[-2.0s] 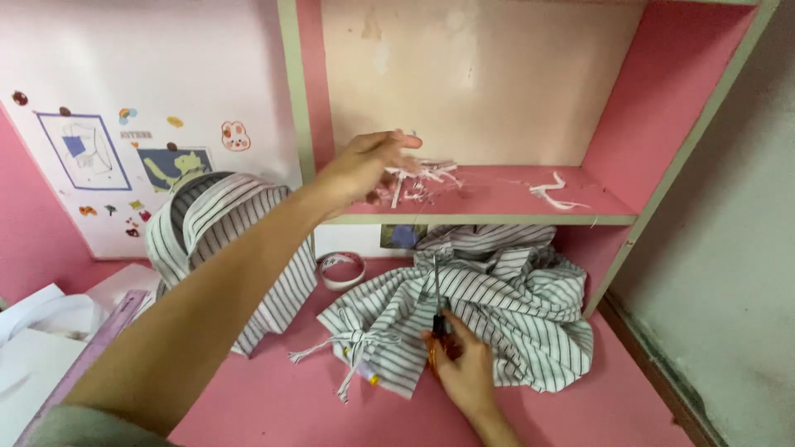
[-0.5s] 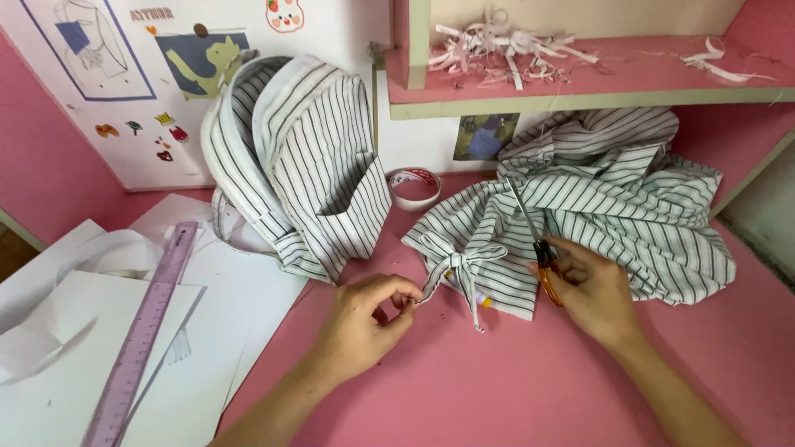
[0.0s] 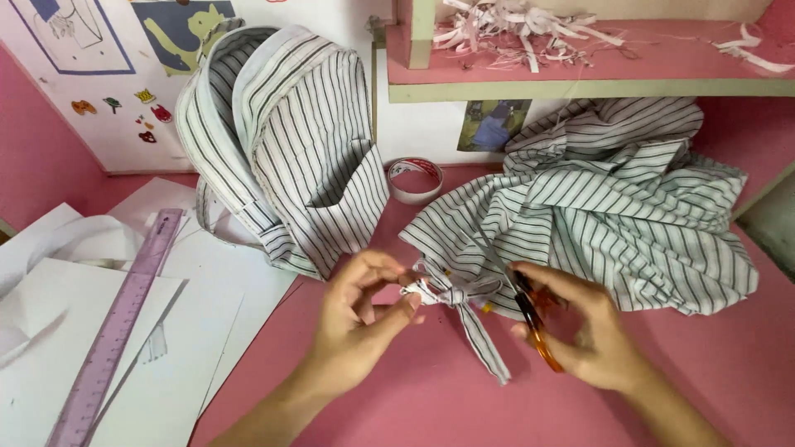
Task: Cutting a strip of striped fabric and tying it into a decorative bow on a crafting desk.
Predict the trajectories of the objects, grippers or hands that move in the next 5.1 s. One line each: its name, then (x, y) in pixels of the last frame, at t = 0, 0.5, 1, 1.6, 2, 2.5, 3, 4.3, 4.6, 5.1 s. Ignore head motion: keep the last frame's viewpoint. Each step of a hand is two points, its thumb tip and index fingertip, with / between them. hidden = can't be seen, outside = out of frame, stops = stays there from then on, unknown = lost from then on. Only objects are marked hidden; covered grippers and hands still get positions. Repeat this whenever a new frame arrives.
orange-handled scissors: (522, 296) (493, 331) (481, 337) (475, 332) (476, 331) (476, 329) (508, 285) (470, 329) stops
striped fabric bow: (455, 298) (419, 317) (422, 318) (421, 319) (424, 320) (422, 320) (416, 316) (425, 319) stops
left hand: (416, 304)/(406, 277) (416, 301)/(397, 269) (418, 306)/(391, 287) (412, 300)/(376, 296) (414, 301)/(372, 295) (412, 303)/(377, 293) (407, 301)/(384, 289) stops
right hand: (511, 333)/(513, 271) (495, 381)/(475, 317) (481, 384)/(462, 314) (474, 383)/(462, 309) (480, 381)/(465, 307) (489, 364)/(467, 308) (503, 321)/(506, 267) (469, 383)/(460, 303) (475, 373)/(461, 301) (488, 366)/(464, 306)

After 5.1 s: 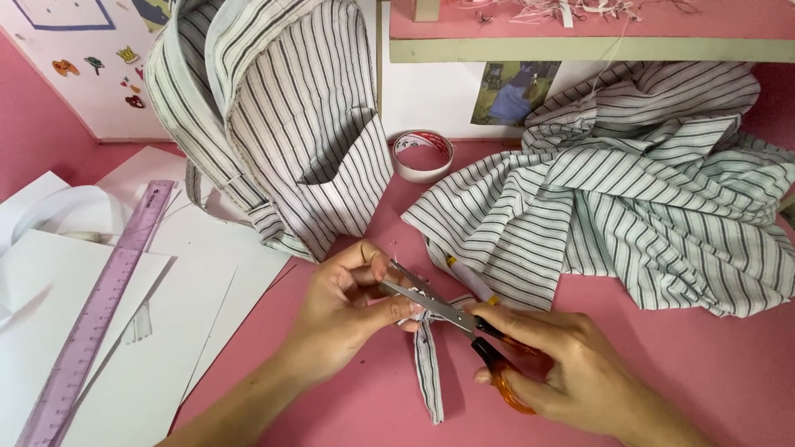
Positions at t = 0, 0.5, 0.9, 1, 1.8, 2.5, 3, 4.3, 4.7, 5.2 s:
orange-handled scissors: (478, 332) (481, 330) (485, 315) (486, 316) (492, 322) (499, 312) (545, 276) (530, 286) (532, 284) (536, 284)
striped fabric bow: (424, 319) (424, 319) (422, 312) (420, 313) (393, 315) (376, 307) (406, 339) stops
left hand: (414, 299)/(382, 286) (415, 302)/(383, 290) (415, 298)/(382, 286) (416, 301)/(381, 289) (410, 318)/(406, 306) (362, 318)/(355, 335) (363, 235)/(393, 253) (445, 276)/(446, 283) (437, 286)/(436, 292) (459, 296)/(451, 300)
right hand: (493, 370)/(470, 304) (498, 364)/(479, 306) (486, 360)/(473, 299) (478, 363)/(467, 304) (483, 353)/(464, 309) (495, 337)/(473, 304) (522, 305)/(523, 270) (512, 323)/(522, 241) (514, 324)/(524, 244) (522, 321)/(530, 256)

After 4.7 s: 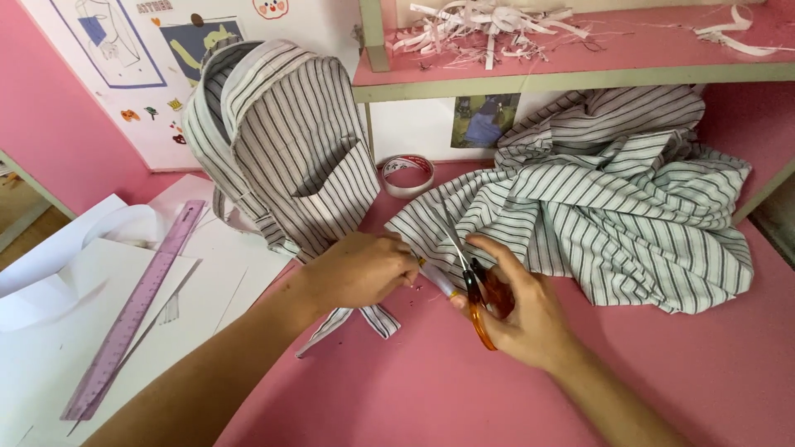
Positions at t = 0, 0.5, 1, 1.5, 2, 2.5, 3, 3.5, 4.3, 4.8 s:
orange-handled scissors: (471, 272) (472, 271) (472, 270) (480, 260) (479, 256) (474, 261) (471, 265) (508, 257) (526, 271) (525, 263)
left hand: (405, 279)/(405, 285) (420, 287)/(414, 290) (411, 300)/(405, 306) (411, 297)/(402, 294) (418, 210)/(423, 211) (428, 210)/(418, 222) (410, 222)/(414, 231) outside/(508, 9) (382, 228)/(384, 227) (326, 175)/(338, 158)
right hand: (452, 303)/(467, 241) (462, 302)/(467, 248) (459, 300)/(465, 247) (483, 299)/(486, 243) (488, 287)/(488, 239) (485, 290)/(483, 243) (486, 294)/(479, 248) (515, 283)/(531, 250) (533, 282)/(528, 234) unknown

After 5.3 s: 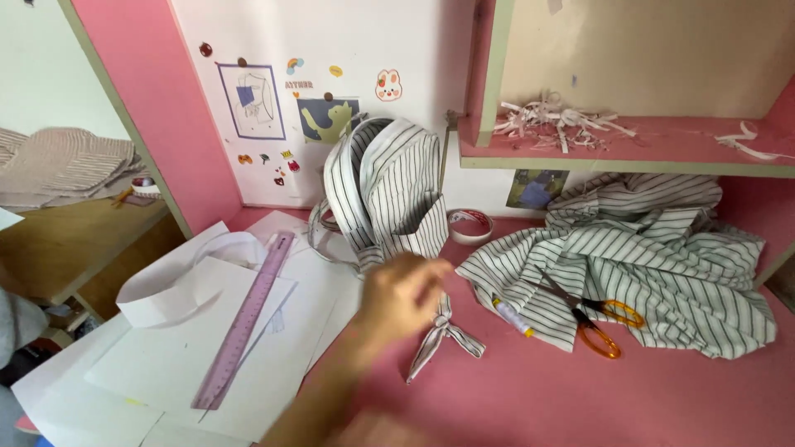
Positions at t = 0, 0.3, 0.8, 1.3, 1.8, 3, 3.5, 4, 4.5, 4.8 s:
striped fabric bow: (442, 327) (442, 327) (441, 315) (458, 321) (458, 330) (465, 325) (464, 324) (457, 334) (453, 337) (467, 322)
left hand: (437, 284)/(452, 277) (342, 266)/(357, 269) (428, 280)/(431, 304) (451, 305)/(454, 306) (457, 311)/(452, 309) (445, 300)/(442, 336) (449, 305)/(449, 323) (457, 315)/(456, 328) (445, 317)/(444, 334) (430, 288)/(436, 299)

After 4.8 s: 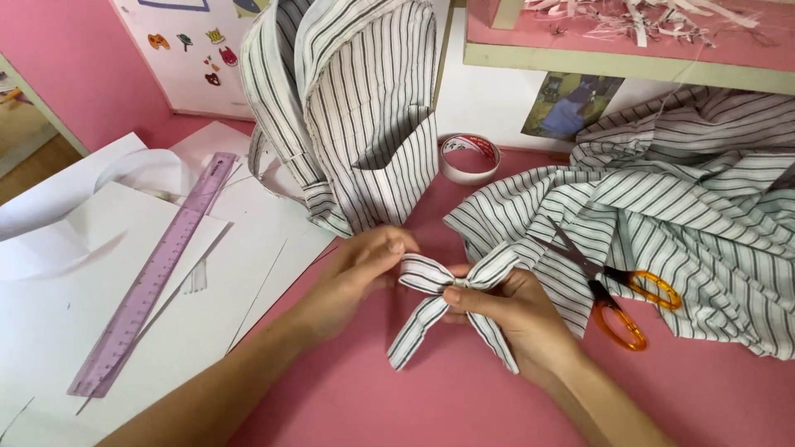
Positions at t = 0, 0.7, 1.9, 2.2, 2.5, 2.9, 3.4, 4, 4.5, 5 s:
striped fabric bow: (453, 287) (454, 291) (438, 312) (452, 309) (442, 313) (459, 319) (450, 304) (446, 315) (441, 322) (445, 315)
left hand: (403, 247)/(411, 261) (405, 254)/(411, 275) (432, 285)/(433, 289) (440, 303)/(444, 300) (447, 298)/(449, 292) (453, 319)/(460, 306) (448, 294)/(454, 283) (441, 311)/(452, 301) (442, 311)/(445, 321) (447, 312)/(448, 300)
right hand: (450, 295)/(447, 274) (454, 298)/(456, 285) (447, 301)/(437, 319) (462, 294)/(455, 307) (445, 295)/(436, 314) (456, 295)/(437, 295) (434, 319)/(427, 280) (445, 336)/(432, 302) (436, 338)/(428, 290) (445, 316)/(443, 276)

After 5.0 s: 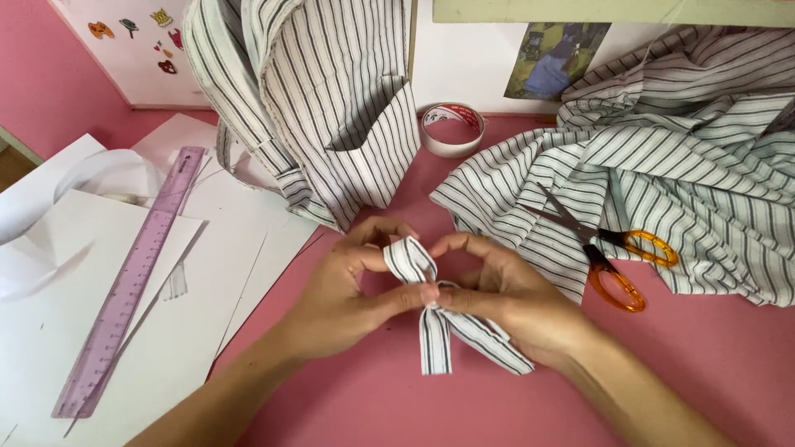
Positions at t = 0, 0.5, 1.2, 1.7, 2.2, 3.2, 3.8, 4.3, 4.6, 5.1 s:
striped fabric bow: (434, 299) (435, 309) (450, 309) (444, 320) (444, 320) (444, 317) (430, 311) (432, 296) (446, 260) (422, 257)
left hand: (434, 297)/(435, 284) (428, 304)/(430, 307) (425, 303)/(437, 257) (439, 319)/(440, 308) (441, 314)/(450, 276) (442, 306)/(440, 290) (408, 266)/(411, 236) (415, 252)/(414, 223) (400, 250)/(423, 217) (430, 262)/(423, 243)
right hand: (435, 300)/(429, 258) (437, 304)/(461, 283) (450, 321)/(434, 268) (443, 328)/(425, 276) (448, 326)/(432, 270) (446, 316)/(438, 281) (430, 318)/(425, 296) (432, 303)/(424, 278) (445, 275)/(440, 237) (430, 275)/(433, 259)

